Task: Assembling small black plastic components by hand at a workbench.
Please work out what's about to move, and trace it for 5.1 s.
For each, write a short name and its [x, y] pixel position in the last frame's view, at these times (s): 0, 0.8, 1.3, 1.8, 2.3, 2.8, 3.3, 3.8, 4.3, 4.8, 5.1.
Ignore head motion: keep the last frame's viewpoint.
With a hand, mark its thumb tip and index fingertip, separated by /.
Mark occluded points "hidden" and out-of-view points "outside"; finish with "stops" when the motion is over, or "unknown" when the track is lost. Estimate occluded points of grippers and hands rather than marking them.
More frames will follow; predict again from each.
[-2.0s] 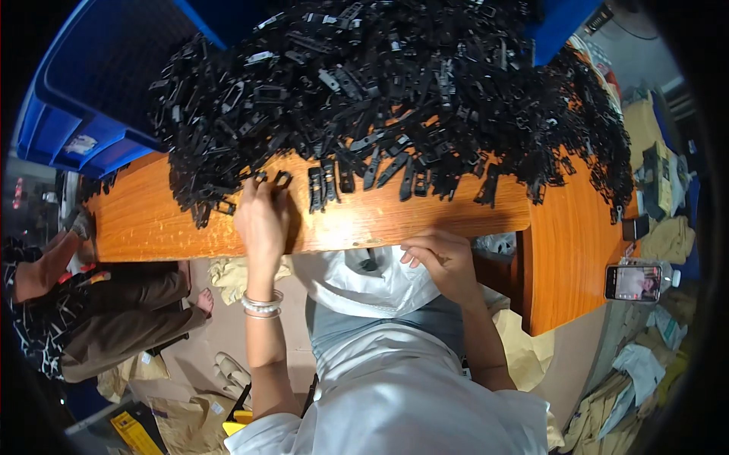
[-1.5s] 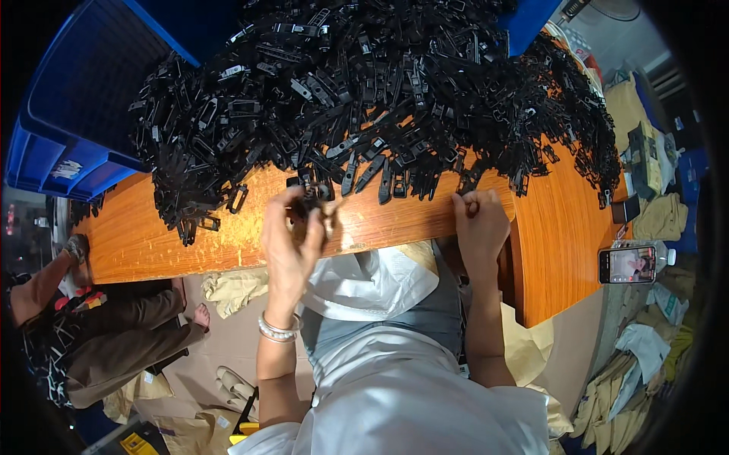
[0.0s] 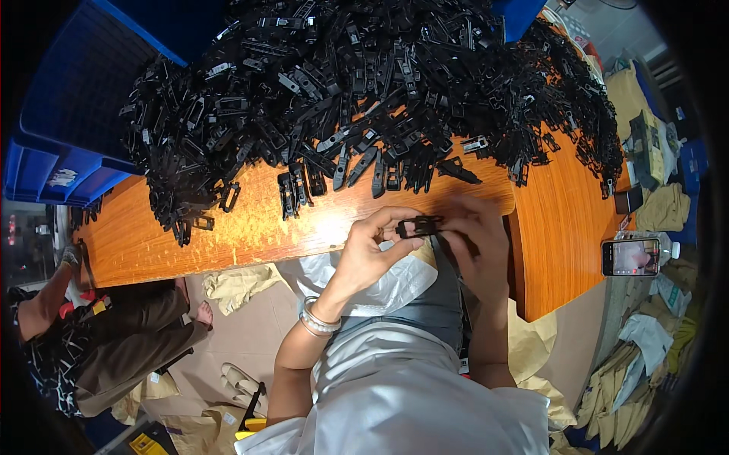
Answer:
black plastic rectangular frame: [416, 227] [490, 208] [460, 210] [430, 208] [438, 194] [440, 199] [406, 198] [386, 226] [361, 261] hidden hidden
black plastic rectangular frame: [229, 197] [229, 197] [229, 197] [229, 197] [229, 197] [229, 197] [229, 197] [229, 197] [229, 197] [250, 200] [318, 207]
long black plastic lever: [458, 171] [472, 178] [446, 195] [428, 203] [435, 192] [438, 197] [403, 198] [384, 228] [356, 267] hidden hidden
long black plastic lever: hidden hidden hidden hidden hidden hidden [358, 183] [384, 204] [363, 250] hidden hidden
left hand: [417, 242]/[415, 214] [456, 181]/[456, 171] [430, 176]/[439, 176] [432, 204]/[436, 215] [419, 155]/[412, 159] [373, 103]/[365, 103] [366, 193]/[374, 160] [386, 233]/[384, 195] [328, 221]/[328, 209] [258, 203]/[253, 204] [336, 215]/[316, 184]
right hand: [453, 231]/[454, 222] [501, 217]/[493, 215] [475, 215]/[473, 210] [450, 221]/[454, 214] [459, 200]/[452, 189] [456, 205]/[449, 194] [425, 203]/[421, 186] [413, 218]/[412, 189] [397, 249]/[381, 236] [459, 176]/[462, 168] [456, 168]/[461, 170]

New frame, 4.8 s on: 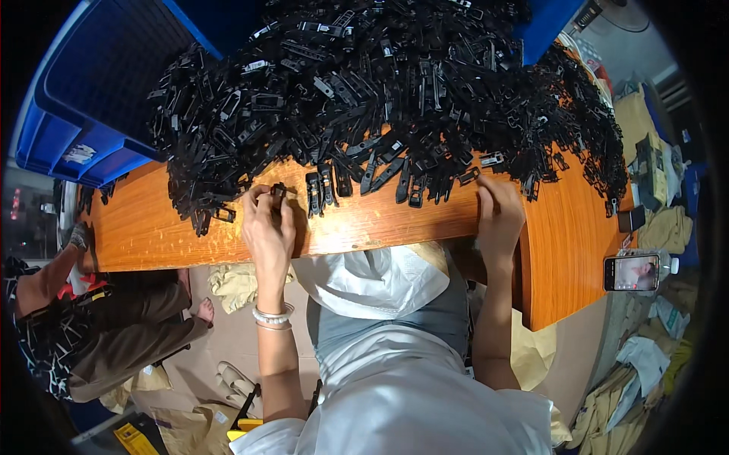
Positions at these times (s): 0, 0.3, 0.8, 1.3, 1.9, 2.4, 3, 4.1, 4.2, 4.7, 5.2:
black plastic rectangular frame: [277, 195] [347, 206] [415, 230] [453, 216] [456, 214] [461, 216] [466, 207] [416, 202] [418, 205] [423, 206] [420, 213]
small black plastic insert: [468, 176] [468, 187] [428, 230] hidden hidden hidden hidden hidden hidden hidden hidden
long black plastic lever: hidden hidden hidden hidden hidden hidden hidden [404, 198] [407, 203] [414, 204] [414, 213]
left hand: [282, 199]/[277, 200] [360, 217]/[344, 185] [408, 246]/[410, 217] [388, 135]/[387, 130] [396, 134]/[388, 131] [396, 130]/[383, 127] [375, 145]/[374, 140] [424, 210]/[425, 204] [424, 218]/[424, 212] [429, 218]/[420, 201] [433, 224]/[431, 230]
right hand: [476, 188]/[480, 181] [474, 181]/[477, 183] [432, 243]/[428, 228] [461, 231]/[460, 219] [464, 228]/[461, 216] [469, 227]/[464, 216] [473, 220]/[469, 208] [434, 211]/[438, 203] [431, 214]/[438, 198] [442, 214]/[445, 215] [441, 217]/[449, 216]

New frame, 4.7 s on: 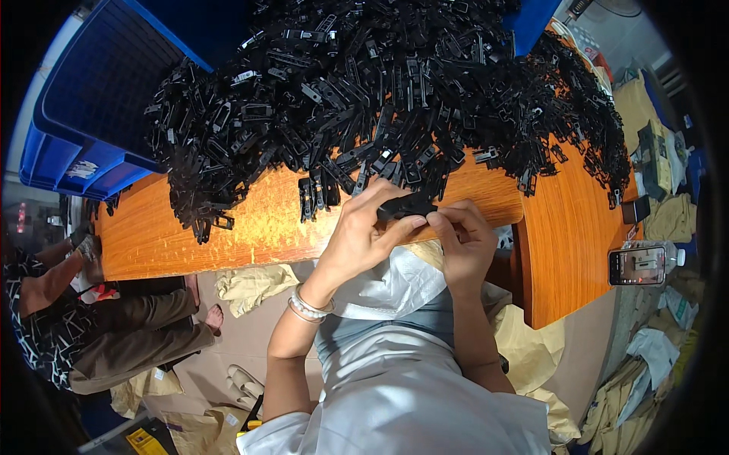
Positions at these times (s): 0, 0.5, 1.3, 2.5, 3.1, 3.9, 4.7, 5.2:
black plastic rectangular frame: [410, 208] [408, 216] [416, 221] [411, 220] [401, 236] hidden hidden hidden
long black plastic lever: [404, 206] [404, 215] [411, 217] [408, 220] [400, 236] hidden hidden hidden
long black plastic lever: hidden hidden hidden [402, 182] [395, 218] hidden hidden hidden
small black plastic insert: hidden hidden hidden [487, 155] [487, 155] [487, 155] [478, 170] [477, 174]
left hand: [420, 219]/[410, 203] [423, 226]/[422, 231] [417, 215]/[416, 239] [376, 179]/[379, 171] [393, 249]/[388, 217] [255, 177]/[252, 169] [276, 199]/[271, 195] [298, 209]/[277, 189]
right hand: [433, 215]/[436, 215] [432, 217]/[440, 217] [434, 228]/[427, 208] [424, 227]/[427, 206] [414, 239]/[416, 207] [403, 258]/[395, 252] [484, 178]/[484, 171] [480, 193]/[485, 187]

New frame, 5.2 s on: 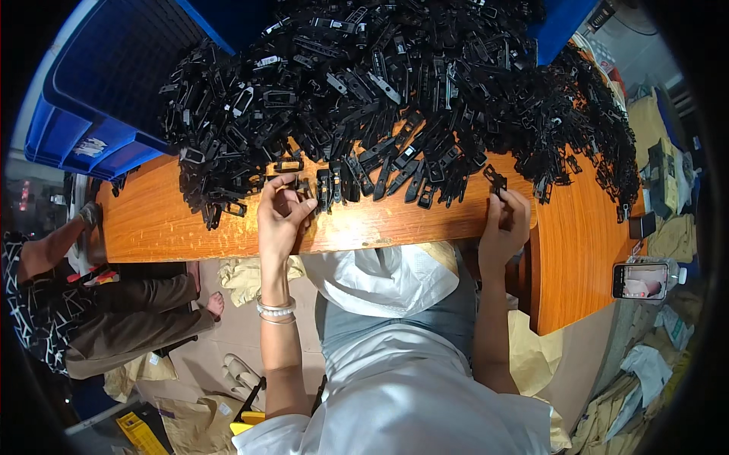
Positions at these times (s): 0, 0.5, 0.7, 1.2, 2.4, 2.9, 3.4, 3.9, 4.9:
black plastic rectangular frame: [298, 189] [291, 181] [304, 175] [375, 213] [436, 225] [456, 206] [429, 207] [452, 206] [422, 229]
small black plastic insert: [497, 190] [467, 199] [455, 204] [387, 211] hidden hidden hidden hidden hidden
long black plastic lever: hidden hidden hidden hidden hidden [395, 179] [423, 204] [450, 204] [421, 229]
left hand: [312, 201]/[292, 179] [296, 180]/[269, 152] [317, 181]/[289, 149] [373, 228]/[370, 196] [408, 199]/[406, 194] [410, 169]/[404, 169] [436, 208]/[439, 213] [421, 158]/[415, 159] [408, 207]/[408, 205]
right hand: [496, 197]/[500, 191] [465, 212]/[470, 207] [452, 216]/[456, 208] [393, 225]/[385, 212] [440, 241]/[444, 231] [464, 217]/[467, 207] [446, 221]/[449, 214] [466, 212]/[461, 203] [439, 238]/[441, 217]

